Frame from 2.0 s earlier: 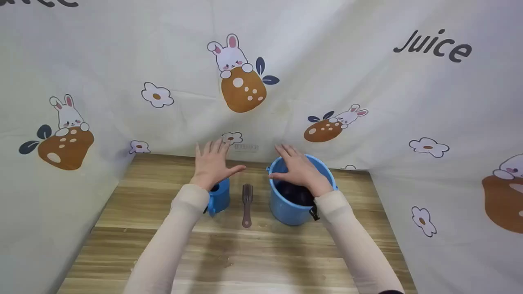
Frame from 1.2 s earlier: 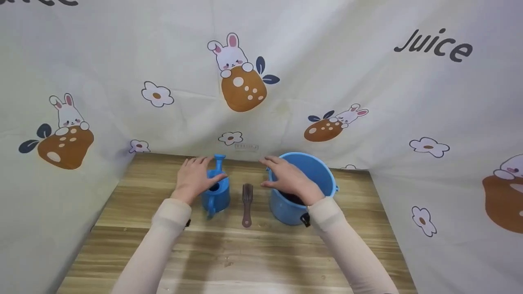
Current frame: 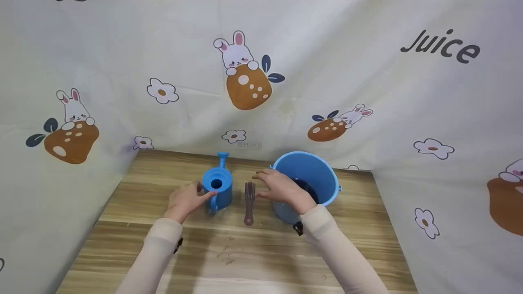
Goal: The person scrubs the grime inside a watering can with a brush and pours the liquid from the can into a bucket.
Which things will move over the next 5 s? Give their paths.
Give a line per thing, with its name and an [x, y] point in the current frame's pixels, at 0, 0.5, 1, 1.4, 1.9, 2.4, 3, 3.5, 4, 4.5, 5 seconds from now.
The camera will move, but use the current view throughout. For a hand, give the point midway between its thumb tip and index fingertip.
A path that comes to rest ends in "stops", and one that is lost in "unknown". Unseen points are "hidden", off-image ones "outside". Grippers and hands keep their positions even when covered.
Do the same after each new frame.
left hand: [206, 194] [211, 201] [213, 207] stops
right hand: [251, 189] [248, 193] [246, 200] [243, 207] [242, 213] [247, 216] [244, 220] [245, 221] [247, 222] [251, 222] [255, 218]

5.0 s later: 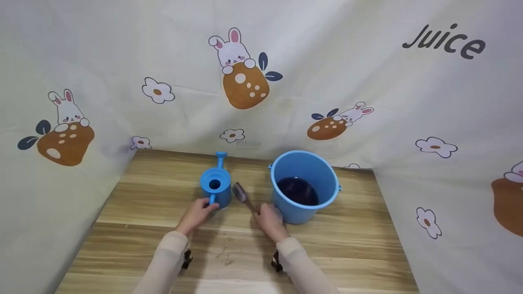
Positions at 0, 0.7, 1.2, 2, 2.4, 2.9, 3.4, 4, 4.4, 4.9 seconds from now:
brown scrub brush: [247, 201] [248, 186] [238, 181] [238, 183] [235, 184] stops
left hand: [212, 209] [218, 204] [216, 206] [217, 210] [217, 212] stops
right hand: [254, 218] [253, 198] [245, 193] [246, 181] [241, 178] [237, 175] stops

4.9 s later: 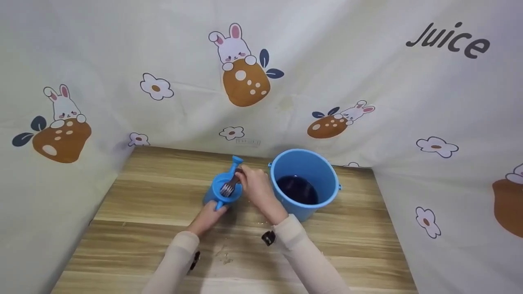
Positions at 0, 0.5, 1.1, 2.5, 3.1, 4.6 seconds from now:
brown scrub brush: [233, 183] [233, 183] [232, 183] [230, 185] [230, 186] [231, 193]
right hand: [235, 176] [235, 177] [234, 178] [229, 181] [229, 181] [226, 196]

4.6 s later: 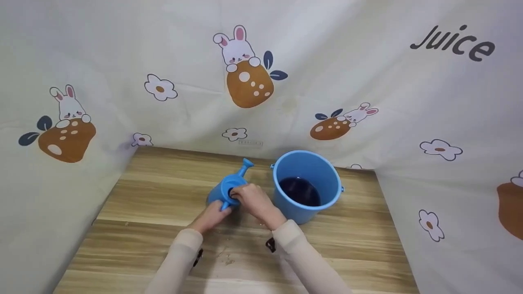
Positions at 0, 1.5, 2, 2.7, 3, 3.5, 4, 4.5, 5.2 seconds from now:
right hand: [228, 197] [233, 194] [231, 197] [233, 196] [235, 193] [237, 191] [232, 196] [235, 194] [242, 190]

